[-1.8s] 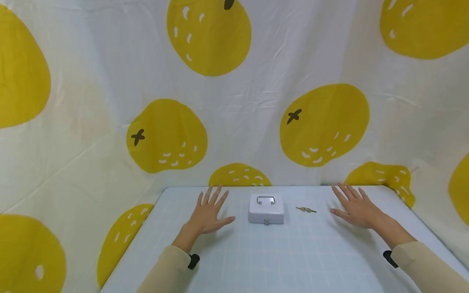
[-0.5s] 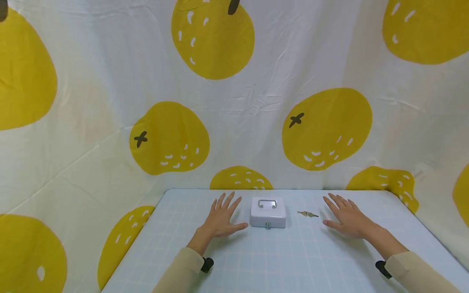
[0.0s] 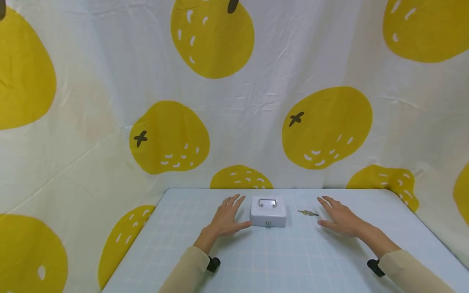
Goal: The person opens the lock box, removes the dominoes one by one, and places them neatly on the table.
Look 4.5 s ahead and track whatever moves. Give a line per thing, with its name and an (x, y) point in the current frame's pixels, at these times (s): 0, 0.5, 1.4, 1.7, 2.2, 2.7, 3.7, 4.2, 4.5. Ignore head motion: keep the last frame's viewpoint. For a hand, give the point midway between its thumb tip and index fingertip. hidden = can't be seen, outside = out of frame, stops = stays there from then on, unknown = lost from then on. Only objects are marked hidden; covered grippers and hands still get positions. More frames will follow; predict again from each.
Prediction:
small keys on a ring: (309, 213) (309, 213) (309, 213) (308, 212) (306, 212) (304, 211) (302, 211) (299, 214) (297, 216)
left hand: (248, 211) (251, 213) (255, 213) (256, 214) (257, 214) stops
right hand: (319, 213) (311, 213) (308, 214) (309, 215) (308, 214) (308, 216) (305, 217) (302, 220) (300, 221)

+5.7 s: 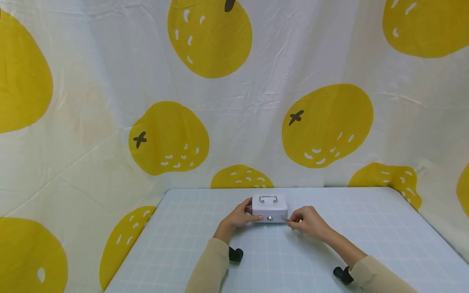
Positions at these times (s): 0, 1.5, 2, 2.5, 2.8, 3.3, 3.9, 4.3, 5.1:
small keys on a ring: (287, 221) (273, 220) stops
right hand: (289, 228) (276, 230) (275, 230) (270, 229) (270, 227) (269, 227) (269, 227) (269, 226) (269, 229)

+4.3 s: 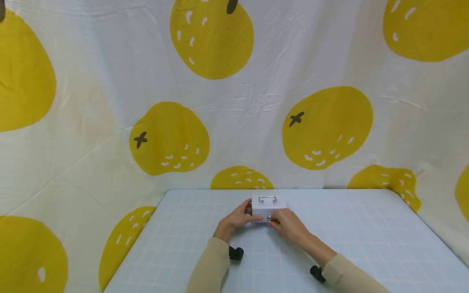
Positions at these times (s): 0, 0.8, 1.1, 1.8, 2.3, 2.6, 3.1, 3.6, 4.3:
small keys on a ring: (270, 219) (270, 221) (270, 225) (271, 226) (269, 226) (269, 225) (269, 226) (269, 225) (268, 232)
right hand: (269, 227) (269, 230) (269, 228) (270, 229) (269, 229) (268, 227) (268, 227) (275, 227) (284, 212)

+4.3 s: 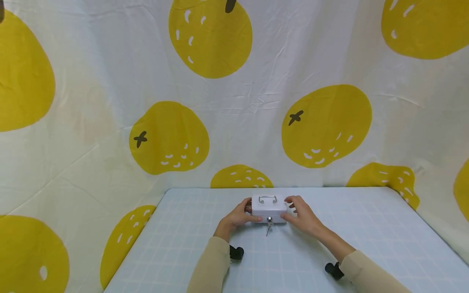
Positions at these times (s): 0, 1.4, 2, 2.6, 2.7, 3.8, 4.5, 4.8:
right hand: (284, 210) (279, 208) (279, 206) (279, 199) (279, 198) (278, 192) (280, 189) (282, 188)

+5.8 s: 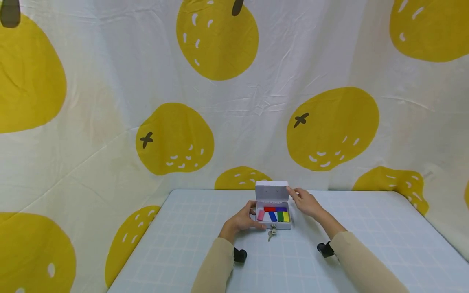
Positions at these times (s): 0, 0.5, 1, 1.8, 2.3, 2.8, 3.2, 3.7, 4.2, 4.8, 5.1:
pink domino: (261, 216) (261, 216) (261, 216) (261, 216) (261, 216) (261, 214) (261, 214) (261, 213) (263, 213) (267, 209) (272, 208)
right hand: (290, 192) (288, 198) (278, 204) (264, 213) (260, 217) (258, 218) (258, 217) (257, 217) (260, 215) (266, 212) (270, 212)

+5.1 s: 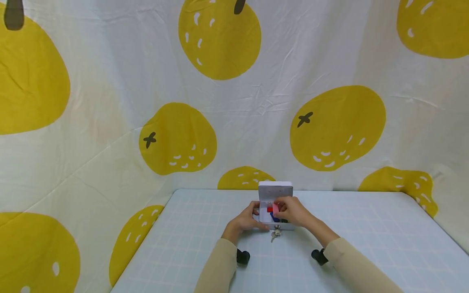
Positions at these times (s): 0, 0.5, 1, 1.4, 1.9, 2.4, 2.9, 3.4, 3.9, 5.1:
pink domino: (276, 208) (283, 208) (289, 209) (294, 210) (299, 211) (299, 216) stops
right hand: (273, 212) (280, 212) (287, 213) (292, 214) (297, 215) (298, 219) (297, 220) (298, 220) (300, 218) (293, 217)

